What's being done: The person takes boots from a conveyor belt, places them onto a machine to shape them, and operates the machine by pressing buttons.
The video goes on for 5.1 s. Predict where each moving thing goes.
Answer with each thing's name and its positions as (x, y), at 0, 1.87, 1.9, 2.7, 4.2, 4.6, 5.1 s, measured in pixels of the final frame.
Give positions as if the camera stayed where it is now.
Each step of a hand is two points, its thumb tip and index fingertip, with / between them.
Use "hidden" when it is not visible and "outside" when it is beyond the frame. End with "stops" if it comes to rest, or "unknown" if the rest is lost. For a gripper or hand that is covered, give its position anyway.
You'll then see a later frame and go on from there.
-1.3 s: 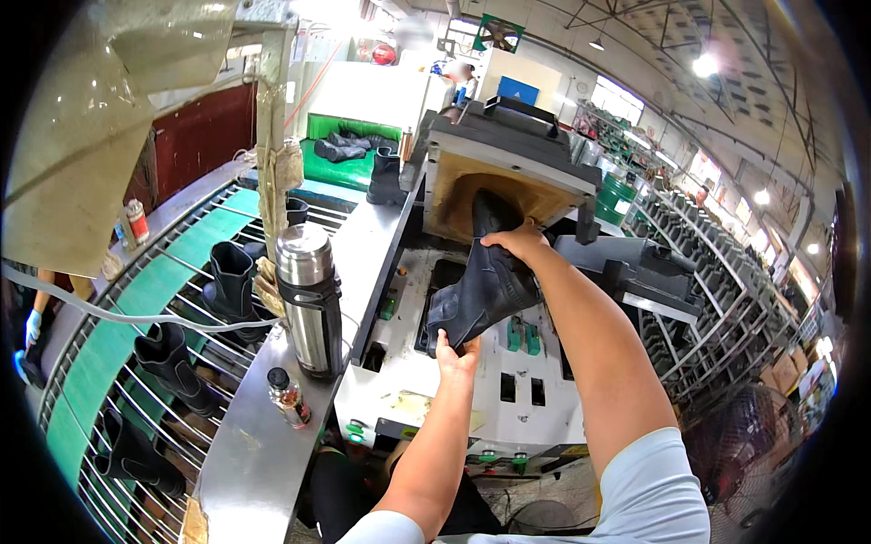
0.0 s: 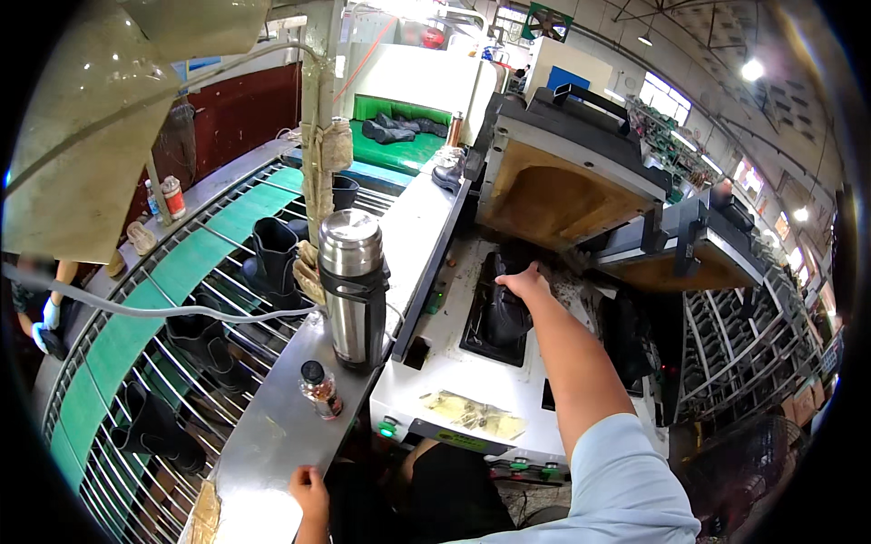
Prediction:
black leather boot: (508, 302) (508, 327) (508, 327) hidden hidden hidden hidden
black leather boot: (626, 340) (633, 337) (634, 337) (670, 330) (122, 510) (128, 462) (129, 479)
left hand: (318, 469)/(320, 473) (363, 471)/(369, 468) (362, 471)/(367, 468) (357, 456)/(356, 454) (130, 520)/(122, 511) (146, 478)/(122, 468) (144, 492)/(125, 489)
right hand: (500, 282)/(537, 263) (634, 339)/(660, 327) (630, 341)/(656, 328) (686, 340)/(719, 315) (473, 486)/(477, 472) (516, 507)/(522, 499) (515, 516)/(519, 514)

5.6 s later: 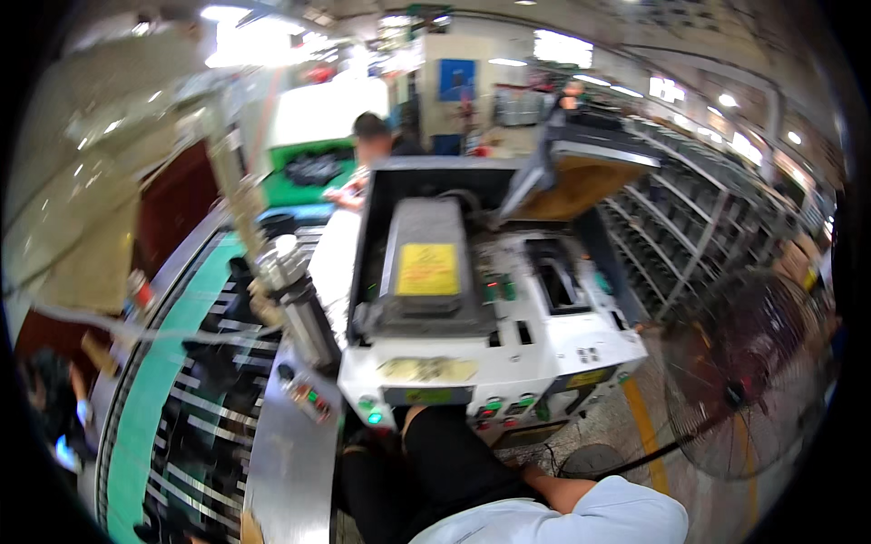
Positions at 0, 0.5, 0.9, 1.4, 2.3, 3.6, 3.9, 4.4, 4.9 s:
black leather boot: hidden hidden hidden hidden hidden (427, 275) (429, 275) (442, 245) (371, 396)
left hand: (188, 527)/(186, 535) (298, 497)/(289, 494) (293, 498)/(290, 495) (288, 491)/(291, 492) (290, 497)/(291, 495) (300, 498)/(300, 496) (302, 497)/(304, 497) (297, 490)/(299, 490) (413, 486)/(384, 459)
right hand: (515, 472)/(520, 473) (505, 479)/(510, 481) (499, 480)/(501, 481) (497, 481)/(500, 483) (509, 380)/(510, 375) (411, 267)/(448, 241) (426, 266)/(457, 233) (458, 216)/(469, 186) (462, 382)/(427, 315)

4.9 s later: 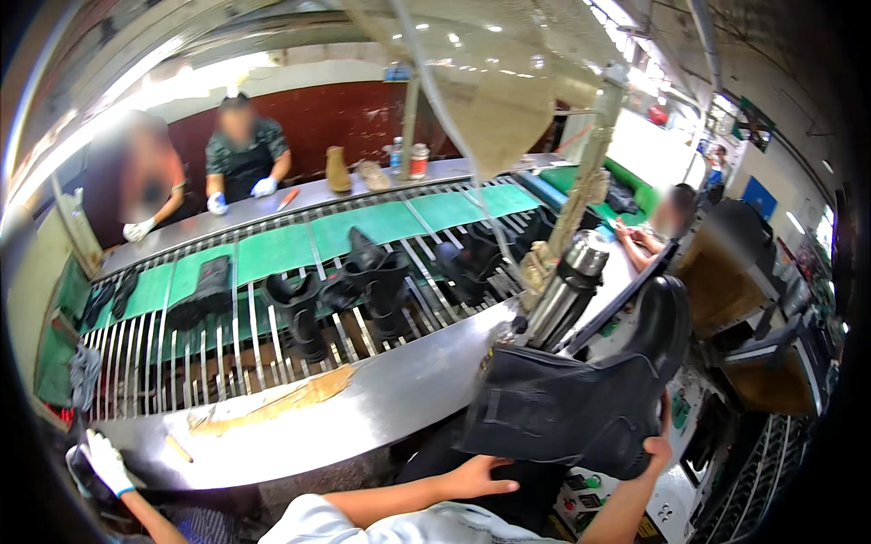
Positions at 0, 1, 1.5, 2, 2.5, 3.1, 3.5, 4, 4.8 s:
black leather boot: (585, 397) (223, 325) (223, 313) (223, 313) (223, 313) (223, 313) (223, 313) hidden hidden
black boot with red logo: (354, 272) (354, 272) (354, 272) (358, 263) (355, 256) (367, 220) (398, 339) (687, 439) (737, 431)
left hand: (506, 478)/(509, 443) (241, 371)/(234, 362) (339, 363)/(342, 360) (346, 281)/(373, 274) (351, 265)/(364, 261) (360, 196)/(348, 194) (314, 317)/(298, 290) (628, 384)/(637, 364) (681, 443)/(690, 442)
right hand: (647, 440)/(659, 379) (470, 471)/(472, 464) (518, 439)/(521, 435) (548, 484)/(550, 479) (531, 493)/(533, 492) (522, 480)/(523, 481) (413, 488)/(402, 465) (608, 502)/(616, 465) (755, 415)/(768, 412)

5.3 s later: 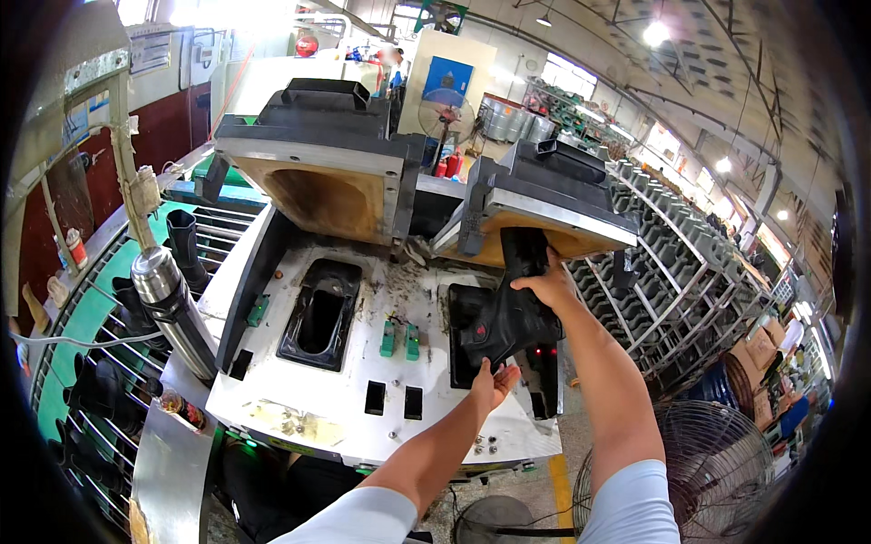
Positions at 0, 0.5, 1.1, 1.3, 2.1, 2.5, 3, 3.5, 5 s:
black boot with red logo: (514, 313) (501, 318) (511, 309) (512, 310) (484, 325) (477, 324) (481, 325) (480, 326) hidden
left hand: (484, 359)/(502, 366) (458, 423)/(460, 421) (483, 372)/(465, 338) (482, 373)/(470, 337) (474, 418)/(465, 386) (474, 417)/(465, 386) (475, 416)/(466, 386) (471, 413)/(466, 385) (258, 500)/(260, 496)
right hand: (517, 286)/(555, 249) (503, 293)/(538, 258) (514, 288)/(550, 251) (513, 292)/(551, 255) (476, 321)/(511, 292) (468, 343)/(492, 311) (479, 337)/(495, 312) (478, 342)/(490, 320) (366, 482)/(371, 489)

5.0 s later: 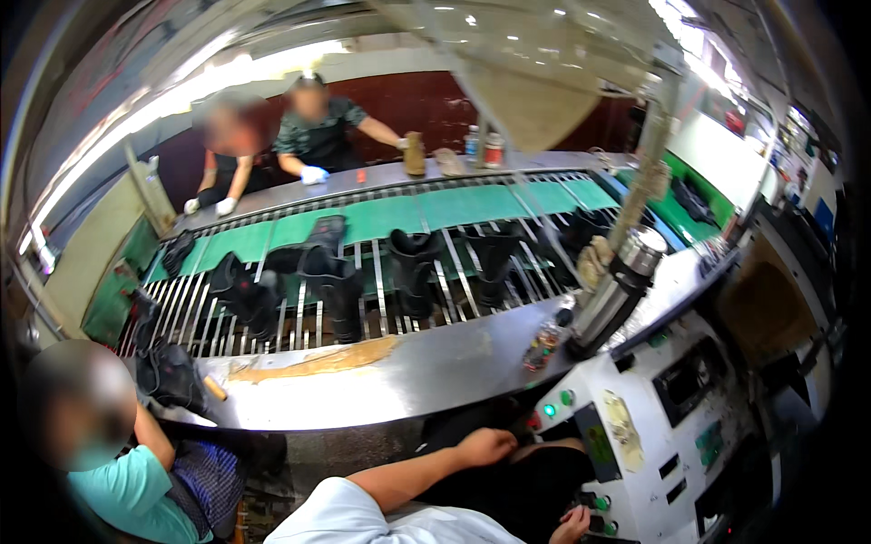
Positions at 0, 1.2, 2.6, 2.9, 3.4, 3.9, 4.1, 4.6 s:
black boot with red logo: (249, 296) (253, 287) (715, 383) (727, 375) (726, 370) (704, 380) (693, 381) (698, 376)
left hand: (511, 447)/(513, 445) (238, 268)/(234, 270) (661, 390)/(676, 388) (681, 392)/(696, 388) (680, 388)/(699, 384) (551, 435)/(547, 442) (441, 388)/(438, 397) (426, 396)/(424, 389)
right hand: (578, 508)/(571, 515) (498, 458)/(501, 463) (742, 359)/(773, 358) (749, 336)/(783, 327) (743, 332)/(775, 324) (716, 353)/(745, 351) (701, 358)/(732, 358) (689, 369)/(711, 360)

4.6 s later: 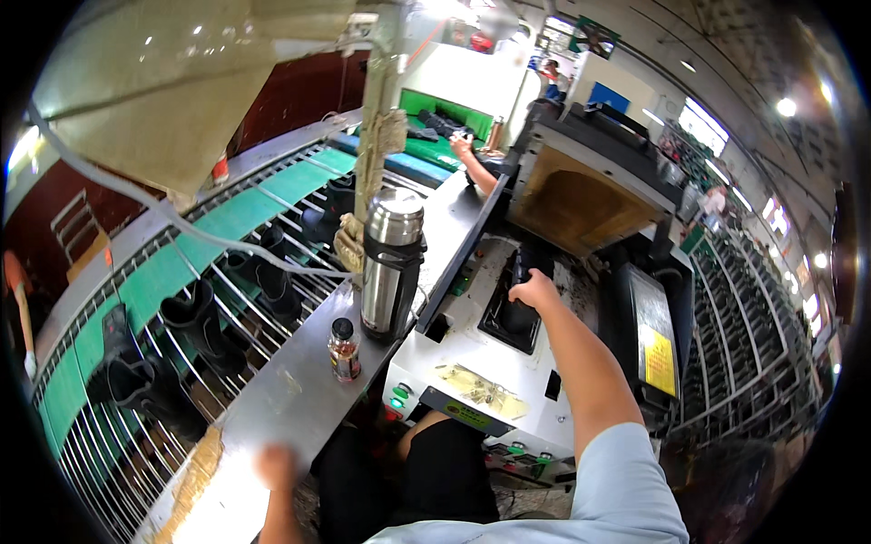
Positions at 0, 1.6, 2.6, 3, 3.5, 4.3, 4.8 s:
black boot with red logo: hidden (623, 382) (653, 340) (663, 373) (619, 402) (124, 488) (118, 440)
left hand: (286, 454)/(278, 449) (263, 441)/(267, 443) (334, 460)/(325, 457) (332, 460)/(329, 461) (521, 498)/(526, 462) (139, 511)/(130, 499) (134, 459)/(127, 456)
right hand: (510, 296)/(529, 274) (618, 384)/(647, 375) (662, 328)/(688, 312) (681, 395)/(710, 376) (652, 458)/(645, 431) (343, 508)/(334, 492) (326, 486)/(321, 475)

